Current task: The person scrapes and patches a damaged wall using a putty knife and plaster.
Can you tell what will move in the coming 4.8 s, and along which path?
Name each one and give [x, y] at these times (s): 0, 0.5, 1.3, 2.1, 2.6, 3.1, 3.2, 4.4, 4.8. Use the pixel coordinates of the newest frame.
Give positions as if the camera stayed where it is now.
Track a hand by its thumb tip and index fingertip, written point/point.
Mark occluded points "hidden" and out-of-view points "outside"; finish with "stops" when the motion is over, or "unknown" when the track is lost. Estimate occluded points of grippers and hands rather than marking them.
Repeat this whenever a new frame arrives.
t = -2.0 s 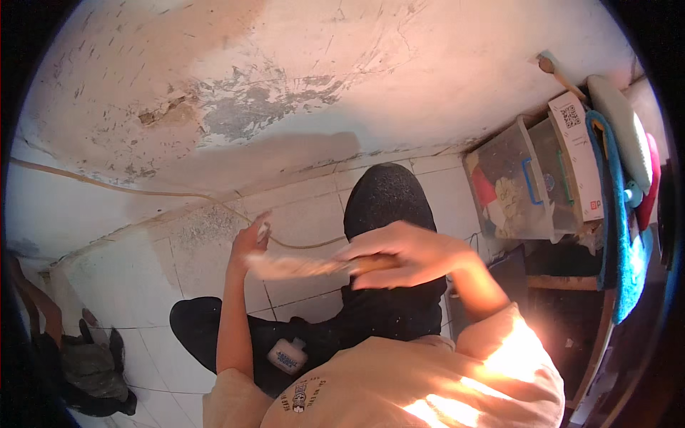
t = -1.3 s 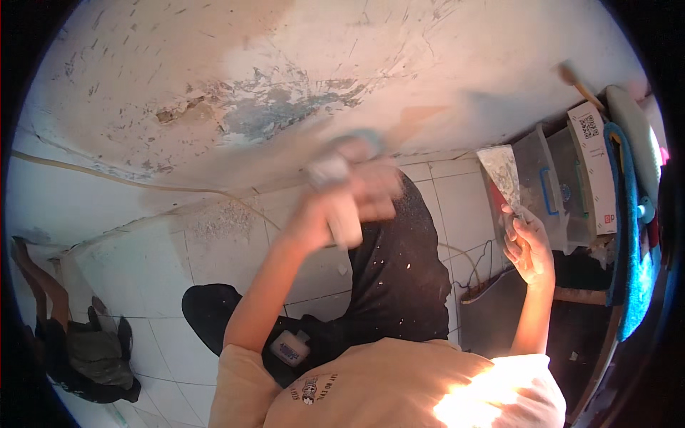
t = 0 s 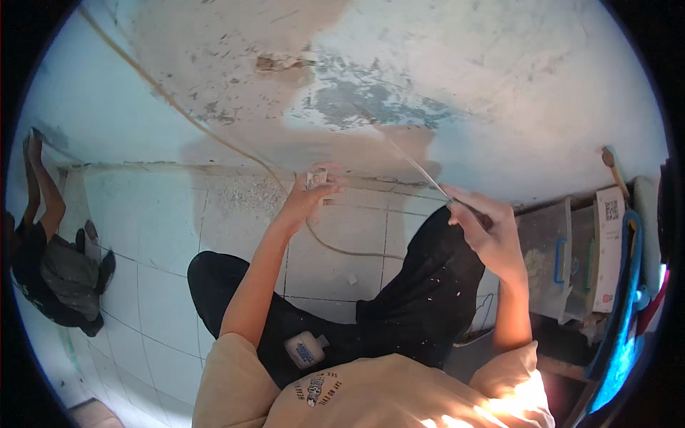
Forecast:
putty knife with wooden handle: [433, 184] [438, 140] [444, 149] [448, 149] [443, 147] [447, 147] [444, 150] [449, 148] [438, 142]
dusty roll of sandpaper: [316, 190] [298, 205] [299, 198] [412, 174] [447, 161] [458, 161] [458, 167] [466, 169] [457, 157]
left hand: [334, 187]/[337, 166] [316, 200]/[319, 180] [313, 197]/[318, 176] [432, 175]/[417, 136] [457, 155]/[419, 127] [462, 158]/[429, 123] [457, 167]/[425, 127] [465, 172]/[434, 126] [459, 167]/[423, 120]
right hand: [461, 210]/[451, 186] [453, 156]/[446, 143] [459, 162]/[454, 146] [462, 171]/[456, 156] [462, 176]/[455, 163] [468, 175]/[461, 162] [466, 181]/[462, 184] [467, 178]/[461, 172] [469, 176]/[461, 178]

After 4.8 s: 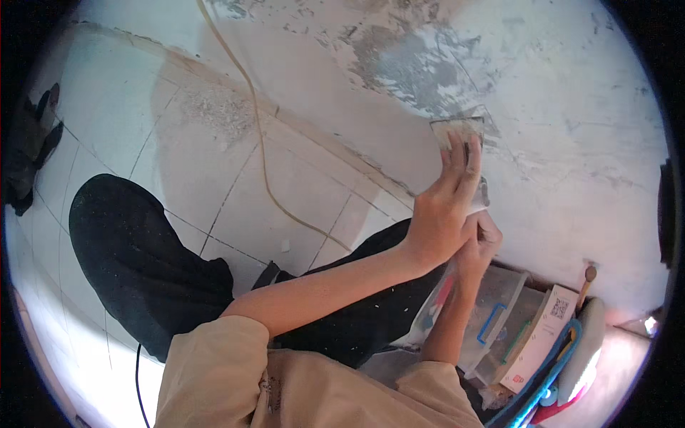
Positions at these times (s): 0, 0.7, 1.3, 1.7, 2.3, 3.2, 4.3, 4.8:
putty knife with wooden handle: [463, 166] [461, 158] [463, 146] [466, 143] [457, 141] [440, 162] [438, 188] [428, 194]
dusty roll of sandpaper: [478, 196] [470, 187] [472, 170] [474, 168] [464, 163] [402, 180] [405, 198] [391, 206]
left hand: [470, 204]/[471, 138] [469, 195]/[455, 126] [479, 173]/[449, 110] [479, 167]/[446, 103] [478, 171]/[434, 100] [433, 137]/[411, 100] [445, 176]/[435, 168] [430, 181]/[421, 173]
right hand: [471, 216]/[462, 214] [468, 214]/[468, 195] [480, 201]/[480, 179] [484, 193]/[482, 174] [485, 193]/[484, 175] [454, 214]/[461, 191] [543, 395]/[544, 401] [527, 397]/[523, 412]

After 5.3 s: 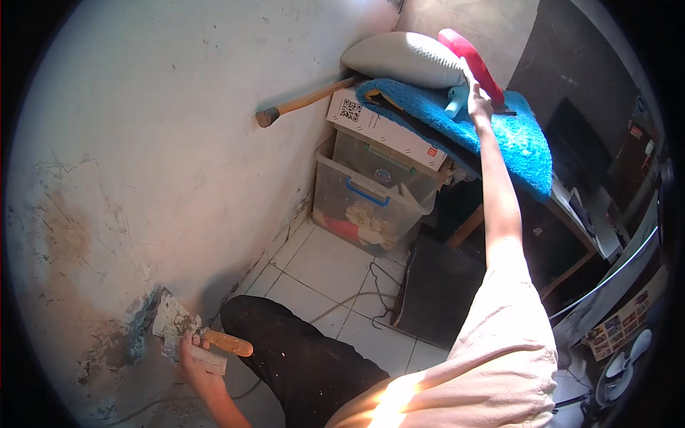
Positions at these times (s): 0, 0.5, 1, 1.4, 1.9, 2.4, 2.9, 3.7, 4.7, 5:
putty knife with wooden handle: [197, 330] [206, 329] [208, 329] [186, 332] [117, 423] hidden hidden hidden hidden hidden
dusty roll of sandpaper: [208, 361] [214, 357] [215, 357] [191, 368] hidden hidden hidden hidden hidden hidden
dark smartphone: [469, 77] [432, 93] [420, 86] [421, 91] [421, 91] [421, 91] [421, 91] hidden hidden hidden
left hand: [183, 334]/[187, 332] [193, 330]/[192, 322] [196, 331]/[191, 323] [179, 340]/[146, 332] unknown
right hand: [474, 78]/[474, 87] [417, 91]/[424, 84] [407, 92]/[407, 78] [276, 277]/[251, 266] outside/[198, 425] unknown

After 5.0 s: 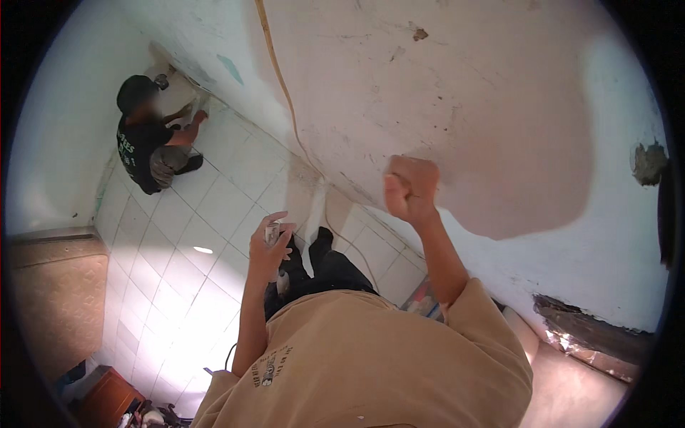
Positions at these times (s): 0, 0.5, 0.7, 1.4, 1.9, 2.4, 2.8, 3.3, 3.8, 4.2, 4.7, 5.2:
putty knife with wooden handle: [405, 180] [401, 169] [401, 191] [392, 172] [358, 169] [361, 171] [417, 192] [364, 171] [373, 173] [360, 176] [365, 173] [373, 172]
dusty roll of sandpaper: [274, 240] [246, 228] [236, 229] [237, 226] [243, 231] [239, 240] [237, 241] [236, 242] [235, 244] [234, 242] [242, 241] [242, 239]
left hand: [287, 231]/[285, 216] [259, 219]/[259, 205] [251, 216]/[253, 203] [252, 214]/[253, 204] [257, 220]/[259, 210] [253, 230]/[255, 220] [251, 231]/[253, 220] [249, 233]/[252, 223] [246, 234]/[249, 223] [247, 232]/[250, 221] [258, 232]/[262, 221] [258, 228]/[262, 218]
right hand: [378, 191]/[398, 196] [370, 183]/[385, 187] [359, 199]/[376, 200] [367, 195]/[383, 198] [317, 205]/[344, 199] [338, 202]/[348, 205] [386, 207]/[395, 213] [327, 189]/[361, 194] [342, 203]/[355, 203] [319, 212]/[337, 205] [305, 228]/[357, 224] [335, 215]/[359, 228]

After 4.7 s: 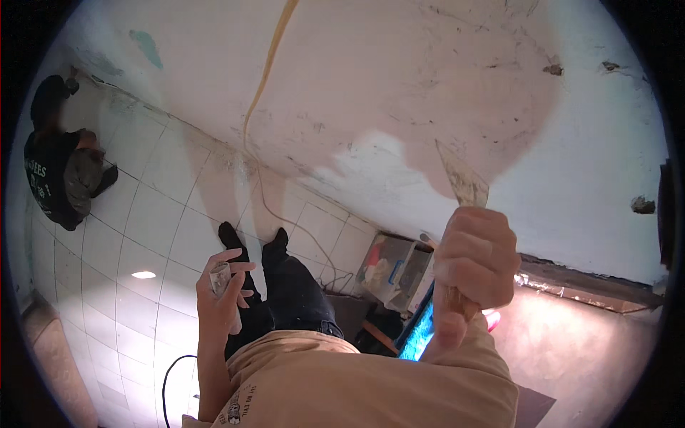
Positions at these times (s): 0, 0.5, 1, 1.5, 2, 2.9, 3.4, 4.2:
putty knife with wooden handle: [471, 214] [476, 212] [448, 190] [429, 187] [431, 187] [448, 206] [448, 198] [422, 189]
dusty roll of sandpaper: [224, 289] [224, 286] [235, 281] [236, 276] [241, 273] [241, 279] stops
left hand: [241, 270]/[238, 253] [240, 267]/[237, 250] [251, 266]/[250, 251] [252, 259]/[250, 243] [260, 256]/[259, 241] [256, 264]/[254, 248] [259, 263]/[257, 247] [262, 263]/[261, 248]
right hand: [428, 303]/[450, 268] [440, 270]/[456, 273] [412, 254]/[430, 234] [391, 191]/[406, 206] [401, 231]/[423, 224] [415, 230]/[424, 243] [412, 243]/[425, 237] [397, 246]/[418, 232]

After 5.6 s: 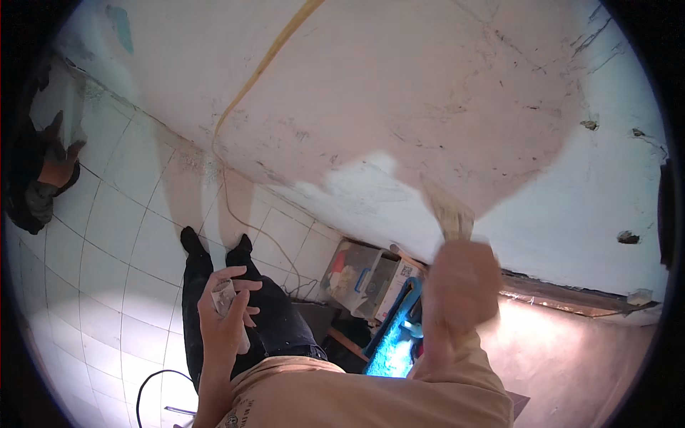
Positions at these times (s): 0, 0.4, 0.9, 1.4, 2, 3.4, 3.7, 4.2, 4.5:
putty knife with wooden handle: [457, 244] [475, 250] [474, 248] [459, 242] [433, 215] [430, 219] [438, 226] [436, 222] [462, 242]
dusty roll of sandpaper: [227, 306] [220, 311] stops
left hand: [246, 289]/[244, 271] [238, 293]/[235, 275] [238, 294]/[234, 278] [242, 291]/[239, 275] [238, 294]/[234, 279] [235, 300]/[231, 282] stops
right hand: [413, 325]/[431, 304] [448, 267]/[448, 282] [440, 268]/[451, 270] [428, 281]/[447, 271] [408, 254]/[423, 253] [428, 276]/[439, 258] [392, 291]/[425, 271] [406, 303]/[430, 272] [436, 296]/[443, 262]

